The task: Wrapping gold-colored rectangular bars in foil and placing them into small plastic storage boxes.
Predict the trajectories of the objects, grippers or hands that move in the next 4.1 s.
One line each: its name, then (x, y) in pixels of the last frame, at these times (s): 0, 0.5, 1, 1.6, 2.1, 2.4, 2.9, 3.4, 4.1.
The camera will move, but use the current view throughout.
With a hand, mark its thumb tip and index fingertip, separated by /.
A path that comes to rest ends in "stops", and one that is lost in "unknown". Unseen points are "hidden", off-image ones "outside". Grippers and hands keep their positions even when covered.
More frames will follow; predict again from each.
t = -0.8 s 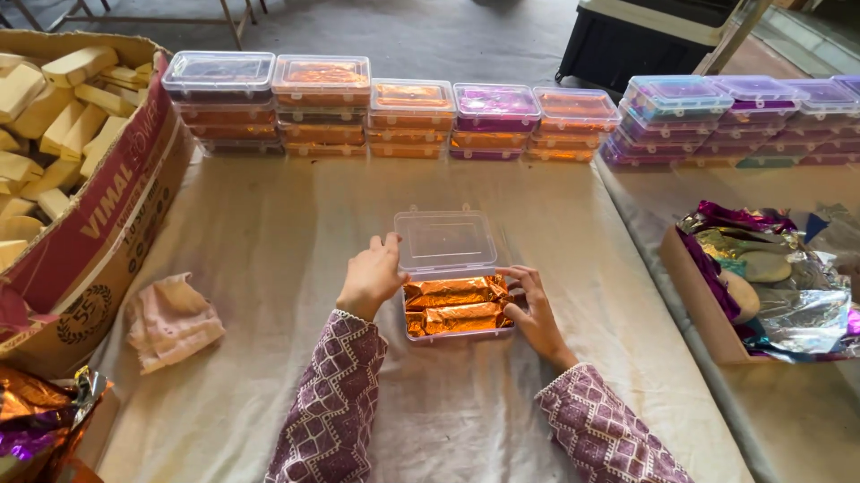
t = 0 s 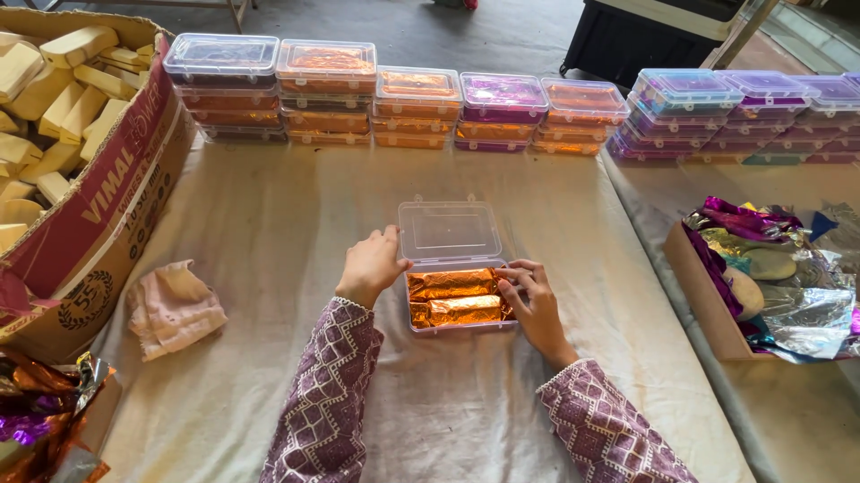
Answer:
clear plastic hinged box with orange foil-wrapped bars: (457, 284) (457, 284) (461, 282) (467, 294) (466, 293) (467, 291) (467, 286) (469, 289) (474, 261)
left hand: (411, 264)/(394, 229) (410, 263)/(395, 228) (419, 231)/(372, 200) (439, 297)/(430, 281) (450, 324)/(443, 257) (449, 326)/(448, 229) (449, 319)/(456, 249) (439, 334)/(461, 239) (447, 299)/(447, 235)
right hand: (503, 282)/(499, 271) (505, 285)/(502, 283) (525, 274)/(528, 252) (515, 278)/(522, 258) (504, 285)/(519, 251) (507, 284)/(519, 255) (506, 281)/(512, 258) (511, 281)/(519, 260) (500, 284)/(515, 249)

